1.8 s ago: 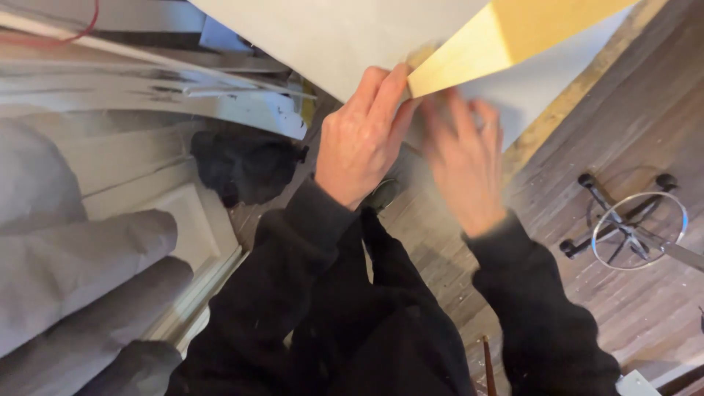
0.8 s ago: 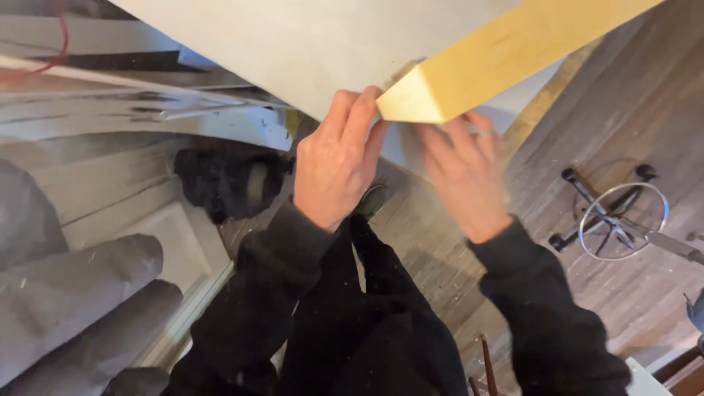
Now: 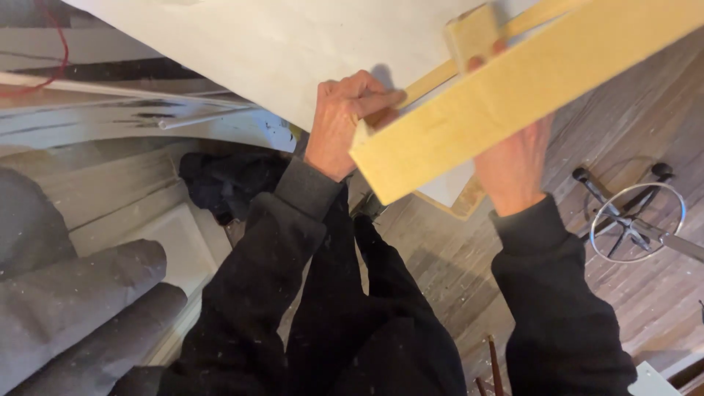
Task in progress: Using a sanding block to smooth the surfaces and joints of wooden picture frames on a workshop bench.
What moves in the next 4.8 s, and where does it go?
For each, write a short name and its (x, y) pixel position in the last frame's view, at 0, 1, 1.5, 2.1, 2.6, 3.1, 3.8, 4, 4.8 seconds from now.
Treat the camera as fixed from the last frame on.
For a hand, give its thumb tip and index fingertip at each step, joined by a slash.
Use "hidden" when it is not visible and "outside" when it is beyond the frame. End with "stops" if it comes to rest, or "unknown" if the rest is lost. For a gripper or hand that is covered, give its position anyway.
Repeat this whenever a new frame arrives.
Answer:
light wooden picture frame: (506, 97) (527, 127) (529, 138) (520, 129) (517, 118) (517, 125) (525, 115) (528, 106) (496, 99)
sanding block: (480, 46) (490, 51) (469, 70) (478, 79) (470, 65) (477, 61) (497, 56) (486, 64) (488, 38)
left hand: (406, 116)/(406, 97) (397, 120)/(406, 107) (392, 120)/(401, 108) (401, 123)/(405, 109) (399, 121)/(406, 105) (403, 119)/(412, 103) (394, 120)/(403, 104) stops
right hand: (461, 103)/(468, 64) (490, 107)/(488, 82) (523, 95)/(520, 83) (468, 89)/(478, 61) (476, 109)/(480, 77) (486, 113)/(485, 77) (489, 111)/(489, 79) (499, 118)/(488, 88) (472, 102)/(458, 73)

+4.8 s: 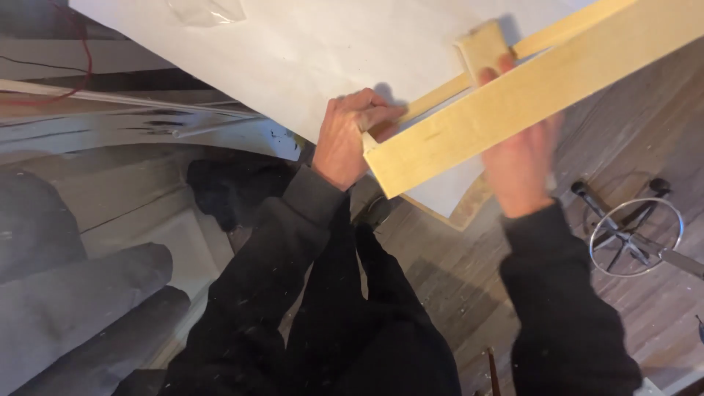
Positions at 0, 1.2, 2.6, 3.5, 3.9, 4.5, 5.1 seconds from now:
light wooden picture frame: (495, 112) (491, 86) (485, 85) (520, 125) (478, 123) (418, 129) (423, 126)
sanding block: (486, 55) (446, 65) (400, 98) (431, 77) (453, 75) (489, 73) (498, 82)
left hand: (396, 130)/(404, 119) (382, 132)/(378, 112) (381, 136)/(375, 114) (379, 136)/(382, 107) (356, 165)/(359, 152) (363, 136)/(357, 118) (365, 131)/(359, 106)
right hand: (473, 114)/(459, 87) (443, 130)/(443, 113) (419, 157)/(411, 139) (455, 136)/(459, 117) (457, 184)/(455, 159) (482, 128)/(488, 97) (487, 134)/(491, 110)

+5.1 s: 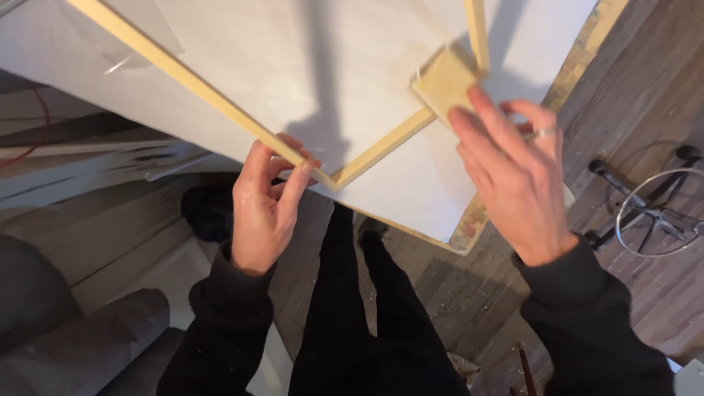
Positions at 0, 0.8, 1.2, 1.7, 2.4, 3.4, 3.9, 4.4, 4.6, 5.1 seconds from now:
light wooden picture frame: (374, 154) (362, 163) (417, 108) (378, 144) (367, 158) (405, 121) (405, 124) (406, 116) stops
sanding block: (453, 90) (394, 117) (384, 144) (462, 104) (417, 144) (364, 150) (378, 158) (396, 172) (385, 152) (394, 160)
left hand: (310, 169)/(298, 143) (317, 163)/(304, 146) (309, 163)/(298, 143) (312, 156)/(301, 130) (326, 146)/(308, 116) (328, 145)/(305, 114) (327, 143)/(305, 115) (318, 144)/(301, 116) (320, 144)/(301, 115) (307, 153)/(295, 129)
right hand: (452, 148)/(450, 122) (420, 161)/(406, 137) (405, 181)/(390, 160) (448, 153)/(433, 128) (404, 184)/(394, 155) (356, 182)/(345, 151) (370, 190)/(361, 159) (387, 200)/(379, 170) (382, 190)/(371, 157) (396, 197)/(386, 171)

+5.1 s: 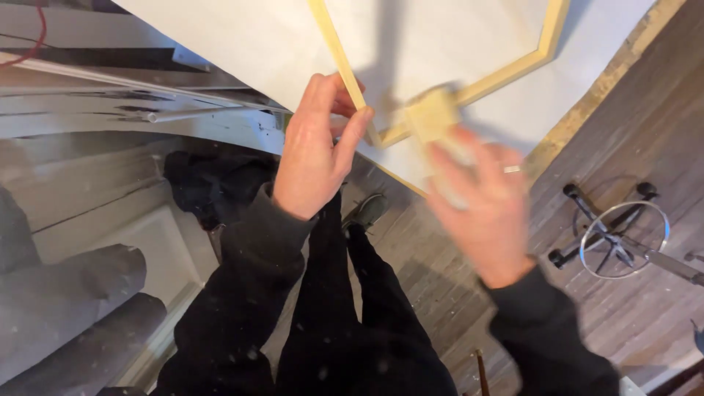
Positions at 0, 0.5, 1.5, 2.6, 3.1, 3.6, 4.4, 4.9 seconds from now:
light wooden picture frame: (479, 89) (456, 74) outside (465, 69) (472, 65) (493, 50) (508, 52) (536, 46)
sanding block: (442, 137) (557, 217) (484, 99) (432, 110) (424, 59) (472, 37) (421, 71) (504, 19)
left hand: (364, 111)/(359, 83) (373, 107)/(368, 82) (466, 77)/outside (391, 100)/(389, 70) (388, 102)/(386, 76) (382, 99)/(379, 68) (384, 104)/(384, 74) (384, 110)/(390, 75)
right hand: (434, 176)/(433, 147) (539, 232)/(570, 204) (470, 148)/(471, 117) (435, 137)/(423, 101) (428, 130)/(421, 95) (459, 128)/(447, 87) (438, 131)/(427, 98) (486, 96)/(482, 71)

